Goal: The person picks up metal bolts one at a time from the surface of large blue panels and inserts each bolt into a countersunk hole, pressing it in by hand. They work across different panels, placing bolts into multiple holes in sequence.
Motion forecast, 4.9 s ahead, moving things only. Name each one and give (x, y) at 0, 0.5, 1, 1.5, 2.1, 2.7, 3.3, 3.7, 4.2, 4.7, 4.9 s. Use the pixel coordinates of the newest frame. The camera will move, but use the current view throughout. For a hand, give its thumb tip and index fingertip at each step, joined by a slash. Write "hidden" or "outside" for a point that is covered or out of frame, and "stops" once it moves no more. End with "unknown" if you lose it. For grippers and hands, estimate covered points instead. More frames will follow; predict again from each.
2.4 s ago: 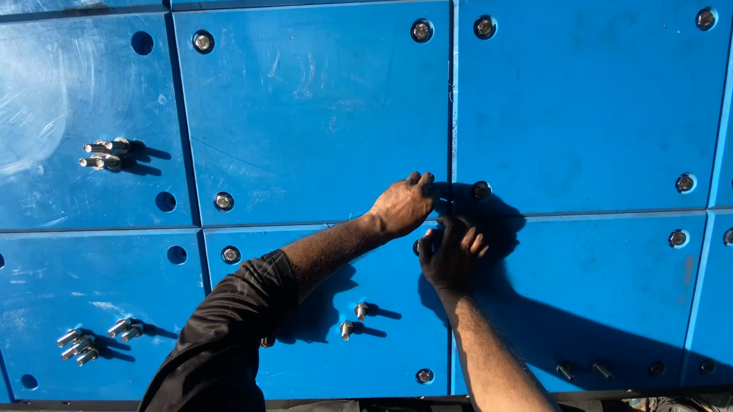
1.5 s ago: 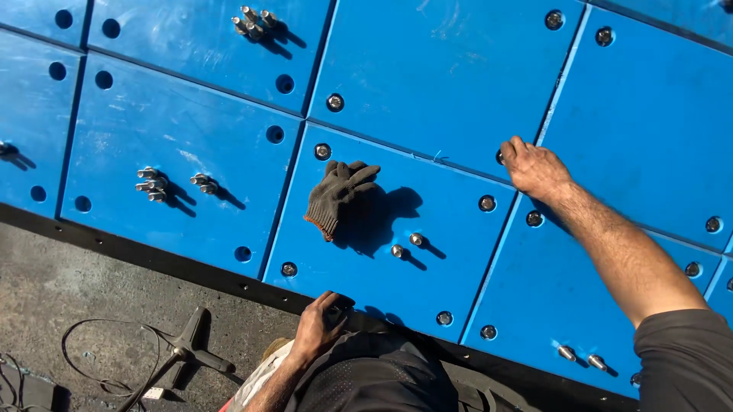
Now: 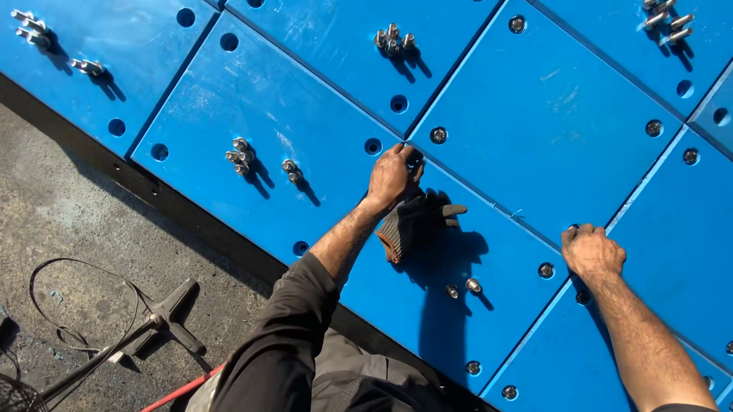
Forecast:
blue square panel: (266, 147) (266, 147) (266, 147) (266, 147) (266, 147) (266, 147) (266, 147) (266, 147) (270, 161) (254, 185) (242, 188)
steel bolt: (573, 230) (580, 219) (582, 217) (585, 218) (597, 224) (577, 232) hidden hidden hidden hidden hidden
left hand: (422, 161)/(415, 153) (442, 139)/(453, 133) (438, 140)/(449, 127) (436, 141)/(455, 134) (415, 183)/(415, 171) (323, 284)/(320, 279) (233, 242)/(230, 222) (217, 190)/(218, 163) (203, 189)/(210, 164) (187, 215)/(190, 193) (171, 216)/(162, 197)
right hand: (572, 230)/(586, 235) (575, 233)/(591, 229) (573, 233)/(590, 230) (577, 227)/(591, 237) (577, 223)/(574, 243) (366, 214)/(373, 212) (337, 193)/(349, 191) (348, 228)/(357, 226) (332, 278)/(345, 262) (326, 300)/(333, 286) (315, 301)/(327, 287)

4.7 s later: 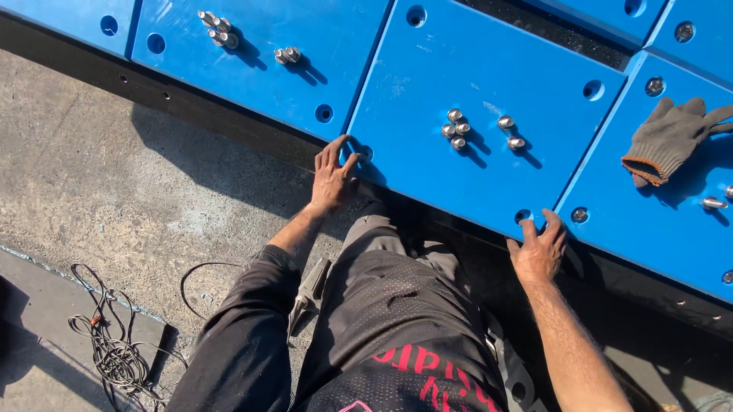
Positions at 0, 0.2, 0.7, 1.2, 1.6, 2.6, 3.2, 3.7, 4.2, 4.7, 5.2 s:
blue square panel: (481, 117) (478, 121) (486, 120) (483, 119) (481, 117) (482, 118) (495, 92) (496, 86) (493, 86) (500, 87) (488, 100)
left hand: (356, 176)/(362, 151) (346, 179)/(329, 161) (353, 163)/(351, 162) (355, 155)/(359, 156) (366, 176)/(362, 159) (354, 177)/(352, 153) (367, 158)/(371, 134) (363, 155)/(368, 135) (354, 148)/(370, 131) (360, 151)/(370, 133) (347, 153)/(362, 140)
right hand: (510, 242)/(521, 225) (503, 244)/(522, 226) (510, 233)/(528, 228) (510, 239)/(526, 232) (512, 238)/(527, 230) (506, 250)/(522, 230) (514, 227)/(531, 206) (512, 226)/(528, 209) (512, 228)/(528, 208) (514, 229)/(533, 209) (504, 229)/(521, 214)

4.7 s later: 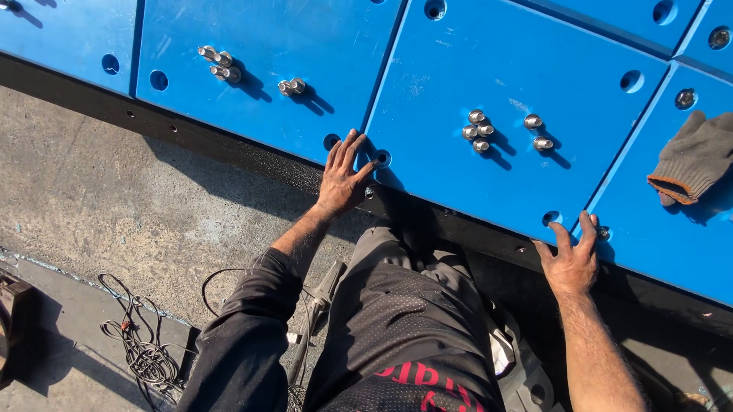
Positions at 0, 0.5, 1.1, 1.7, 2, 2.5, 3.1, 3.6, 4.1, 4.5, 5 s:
blue square panel: (510, 114) (501, 127) (511, 118) (537, 103) (538, 114) (585, 124) stops
steel bolt: (543, 143) (543, 143) (543, 143) (543, 143) (543, 143) (543, 143) (630, 121) (631, 117) (630, 118) (632, 122) (640, 118)
left hand: (370, 182)/(378, 164) (357, 185)/(371, 171) (375, 186)/(376, 165) (386, 177)/(391, 158) (384, 185)/(391, 167) (468, 164)/(461, 142) (482, 145)/(470, 139) (477, 147)/(465, 142) (470, 150)/(459, 146) (476, 150)/(464, 146) (504, 157)/(509, 133)
right hand: (533, 244)/(552, 224) (523, 245)/(540, 230) (521, 240)/(535, 223) (534, 237)/(554, 219) (541, 244)/(557, 227) (558, 185)/(573, 169) (632, 127)/(641, 110) (632, 124)/(640, 109) (633, 123)/(645, 122) (631, 123)/(643, 121) (643, 119)/(666, 111)

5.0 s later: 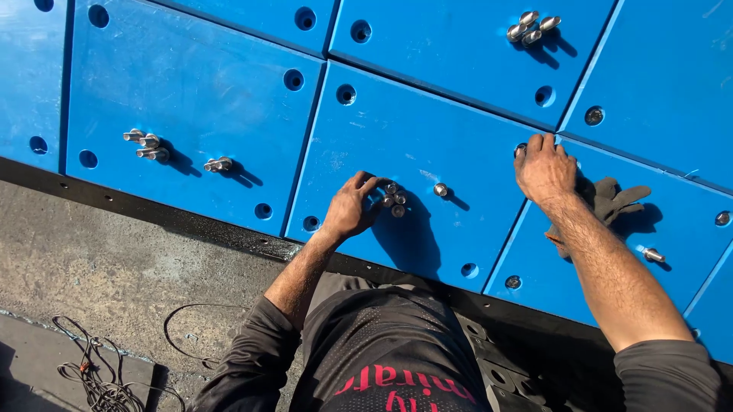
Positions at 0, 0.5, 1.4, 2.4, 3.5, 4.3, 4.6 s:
steel bolt: (521, 150) (519, 148) (530, 155) (535, 117) stops
steel bolt: (441, 190) (441, 190) (441, 190) (441, 190) (460, 180) (472, 252) (468, 245)
steel bolt: (392, 189) (392, 189) (397, 192) hidden (363, 85) (348, 67) (351, 71)
left hand: (380, 200)/(382, 177) (380, 201)/(389, 178) (383, 195)/(398, 180) (357, 97)/(357, 85) (361, 93)/(362, 82) (346, 72)/(342, 64) (341, 75)/(344, 73)
right hand: (520, 152)/(543, 143) (515, 142)/(533, 149) (518, 151)/(540, 149) (512, 190)/(511, 208) (447, 193)/(456, 190) (463, 259)/(477, 253) (458, 251)/(469, 245)

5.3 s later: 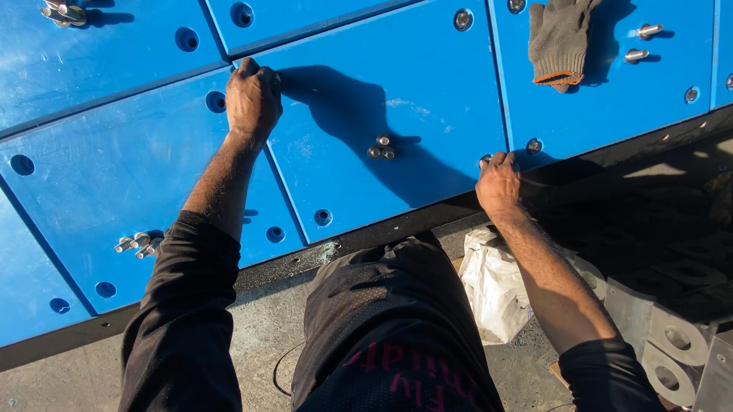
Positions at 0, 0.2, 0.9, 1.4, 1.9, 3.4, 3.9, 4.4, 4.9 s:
steel bolt: (486, 161) (486, 156) (488, 160) (489, 163) (498, 175) (496, 174) (503, 169) stops
steel bolt: hidden hidden hidden (279, 85) hidden hidden hidden (300, 77) (286, 84)
steel bolt: (373, 151) (373, 151) (373, 151) (373, 151) (373, 151) (373, 151) (373, 151) (373, 151) (372, 174)
left hand: (275, 79)/(270, 79) (274, 83)/(272, 81) (275, 85)/(269, 79) (281, 94)/(275, 75) (296, 94)/(284, 76) (292, 91)/(293, 74) (295, 85)/(295, 74) (290, 90)/(300, 71) (388, 175)/(376, 152)
right hand: (482, 161)/(499, 159) (484, 153)/(497, 162) (485, 162)/(503, 159) (487, 163)/(501, 163) (504, 176)/(512, 175) (494, 178)/(510, 172) (500, 175)/(520, 171) (499, 171)/(516, 166) (494, 168)/(506, 184)

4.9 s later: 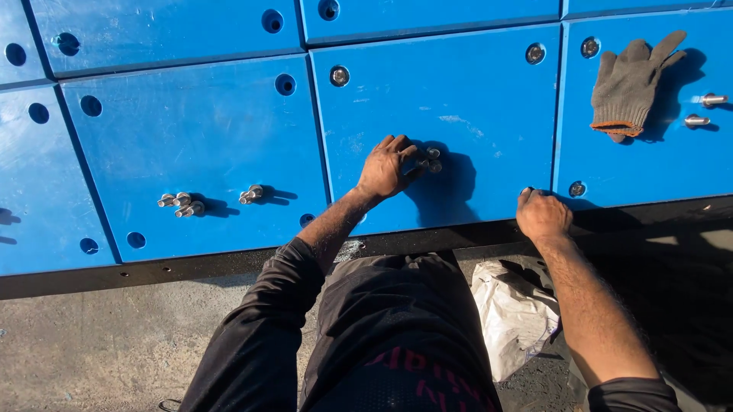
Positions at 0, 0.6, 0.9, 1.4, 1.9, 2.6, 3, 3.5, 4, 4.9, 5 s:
steel bolt: (529, 192) (540, 204) stops
steel bolt: (421, 164) (343, 236) (344, 235) (357, 232) (356, 224) (362, 212) hidden hidden hidden (360, 217) (360, 217)
left hand: (423, 177)/(416, 152) (350, 229)/(354, 213) (358, 223)/(355, 215) (357, 223)/(354, 211) (350, 222)/(360, 202) (349, 209)/(367, 195) (356, 209)/(366, 195) (373, 216)/(390, 208) (362, 233)/(373, 221) (358, 173)/(353, 161) (373, 139)/(368, 124)
right hand: (526, 193)/(534, 212) (503, 220)/(506, 227) (483, 224)/(487, 230) (461, 237)/(466, 244) (453, 239)/(457, 245) (455, 235)/(459, 243) (462, 234)/(465, 243) (485, 225)/(487, 228) (512, 99)/(514, 102) outside (575, 10)/outside

